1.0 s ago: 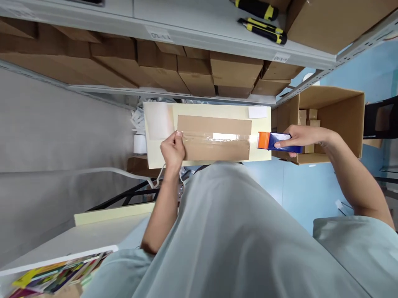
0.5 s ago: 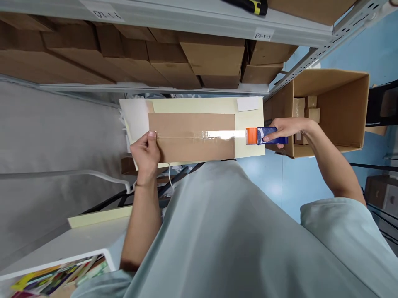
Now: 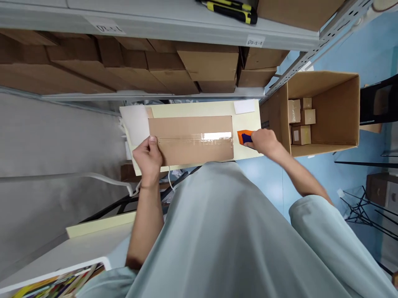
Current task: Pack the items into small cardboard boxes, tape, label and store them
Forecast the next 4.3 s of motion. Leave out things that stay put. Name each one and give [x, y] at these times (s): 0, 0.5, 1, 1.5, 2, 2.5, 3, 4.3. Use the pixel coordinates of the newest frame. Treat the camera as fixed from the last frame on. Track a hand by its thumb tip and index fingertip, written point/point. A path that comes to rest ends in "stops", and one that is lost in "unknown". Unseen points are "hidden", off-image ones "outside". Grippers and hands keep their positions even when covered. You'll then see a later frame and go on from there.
orange and blue tape dispenser: [249, 138] [250, 111] outside outside outside stops
left hand: [153, 138]/[159, 148] [159, 124]/[162, 106] [108, 25]/outside [80, 92]/[81, 65] [153, 146]/[137, 134] [183, 140]/[145, 126] [169, 137]/[160, 129] [151, 132]/[159, 131]
right hand: [246, 144]/[255, 144] [245, 118]/[257, 115] outside outside [214, 142]/[233, 123] [215, 135]/[235, 125] [223, 135]/[225, 127] [216, 127]/[218, 134]

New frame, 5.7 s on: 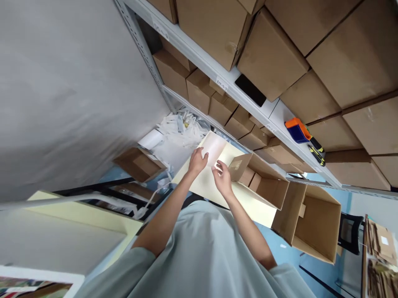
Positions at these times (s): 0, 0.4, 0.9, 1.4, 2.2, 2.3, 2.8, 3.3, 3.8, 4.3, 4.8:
small cardboard box: [259, 180] [259, 180] [259, 180] [259, 180] [259, 180] [259, 180] [259, 180] [259, 183] [259, 190] [261, 194] [263, 193]
pinkish-white foam-wrapped packet: [212, 148] [214, 146] [211, 147] [271, 194] [291, 197] [283, 193] [279, 203] stops
left hand: [207, 153]/[204, 148] [211, 159]/[211, 152] [206, 149]/[202, 144] [247, 181]/[243, 162] [268, 181]/[272, 182] [260, 179]/[264, 180] [253, 178]/[261, 169] [241, 181]/[239, 171] [236, 189]/[236, 179] [233, 191]/[233, 182] [240, 196]/[242, 191]
right hand: [215, 166]/[217, 161] [213, 149]/[216, 152] [213, 149]/[216, 156] [269, 191]/[261, 194] [283, 192]/[276, 182] [277, 190]/[269, 181] [271, 188]/[269, 179] [281, 204]/[279, 200] [281, 206]/[279, 201] [284, 188]/[280, 188] [283, 183]/[278, 183]

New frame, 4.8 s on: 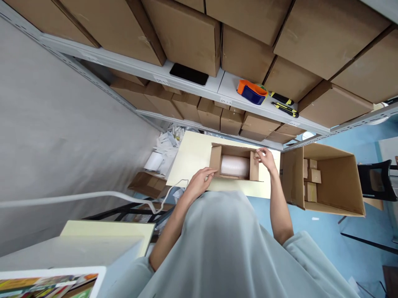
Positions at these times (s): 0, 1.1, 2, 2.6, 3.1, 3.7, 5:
orange and blue tape dispenser: [252, 92] [252, 92] [252, 92] [245, 90] [232, 133] [232, 157] [227, 176]
left hand: [214, 173]/[218, 169] [218, 163]/[216, 155] [218, 154]/[221, 146] [235, 117]/[241, 113] [221, 149]/[221, 148] [208, 163]/[205, 150] [198, 180]/[203, 181]
right hand: [257, 148]/[257, 151] [254, 165]/[257, 167] [245, 150]/[250, 148] [248, 99]/[248, 91] [226, 147]/[226, 139] [227, 172]/[228, 164] [229, 186]/[231, 185]

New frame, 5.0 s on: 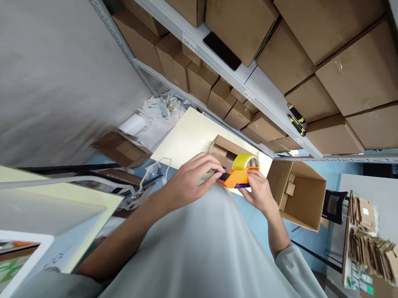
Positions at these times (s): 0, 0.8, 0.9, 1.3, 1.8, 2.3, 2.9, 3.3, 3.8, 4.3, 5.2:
small cardboard box: [225, 154] [225, 154] [225, 154] [225, 154] [225, 154] [229, 157] [234, 161] stops
orange and blue tape dispenser: [239, 174] [246, 173] [248, 166] [241, 159] [235, 160] [233, 159] [235, 161] [276, 177] [261, 176] [257, 176] [275, 105]
left hand: [219, 171]/[222, 173] [210, 152]/[209, 156] [211, 147]/[210, 152] [214, 144]/[211, 151] [209, 148]/[206, 150] [211, 149]/[208, 148] [214, 151]/[212, 151] [212, 151]/[210, 151] [211, 151]/[209, 150] [212, 151]/[209, 149] [273, 126]/[282, 118]
right hand: [237, 184]/[238, 183] [240, 178]/[247, 182] [243, 170]/[252, 175] [237, 160]/[245, 165] [230, 160]/[239, 165] [228, 159]/[239, 165] [230, 166]/[240, 170] [276, 179]/[279, 185] [259, 178]/[265, 180] [257, 179]/[260, 181] [278, 116]/[278, 112]

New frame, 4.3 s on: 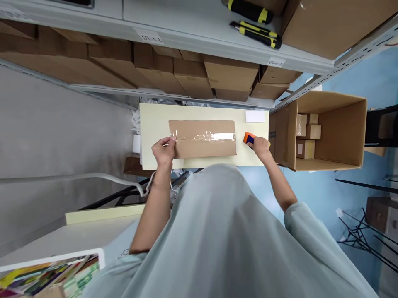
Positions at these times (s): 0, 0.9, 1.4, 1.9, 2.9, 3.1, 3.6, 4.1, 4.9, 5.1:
small cardboard box: [203, 139] [189, 144] [189, 144] [197, 138] [203, 135] [194, 114] [190, 126] [177, 129] stops
orange and blue tape dispenser: [251, 139] [181, 5] outside [187, 2] [187, 2] [187, 2] [187, 2] [187, 2] [179, 1] outside
left hand: [174, 138]/[172, 138] [180, 57]/[181, 23] [171, 97]/[177, 81] [171, 146]/[160, 136] [176, 138]/[168, 130] [168, 134]/[155, 125] [163, 143]/[158, 139] [146, 144]/[131, 131] [135, 69]/[130, 38] [160, 82]/[153, 58]
right hand: [249, 143]/[255, 143] [188, 27]/[190, 19] [182, 6]/outside [225, 132]/[233, 121] [234, 134]/[233, 128] [227, 135]/[230, 128] [218, 148]/[218, 143] [219, 141]/[220, 135] [189, 17]/[190, 6] [190, 27]/[193, 19]

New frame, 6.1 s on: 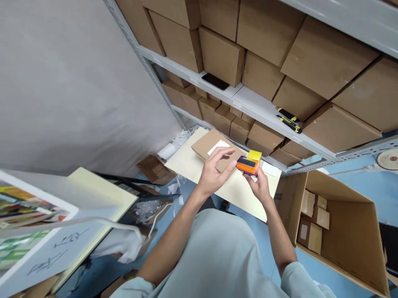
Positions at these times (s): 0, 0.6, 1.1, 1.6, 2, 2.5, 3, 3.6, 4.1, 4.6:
orange and blue tape dispenser: [249, 164] [238, 174] [231, 196] [236, 196] [248, 193] [254, 192] [256, 195] [257, 199] [259, 200] [262, 198]
left hand: [234, 162]/[236, 151] [221, 174]/[226, 175] [218, 194]/[220, 194] [218, 191]/[219, 193] [212, 179]/[214, 180] [214, 172]/[214, 173] [217, 173]/[218, 172] [215, 178]/[217, 177] [217, 180]/[220, 181] [215, 183]/[219, 184]
right hand: [243, 174]/[244, 168] [238, 184]/[238, 180] [232, 206]/[237, 204] [235, 203]/[241, 201] [247, 199]/[253, 197] [249, 197]/[257, 196] [252, 199]/[260, 199] [254, 204]/[259, 205] [256, 205]/[262, 204] [259, 205]/[263, 203]

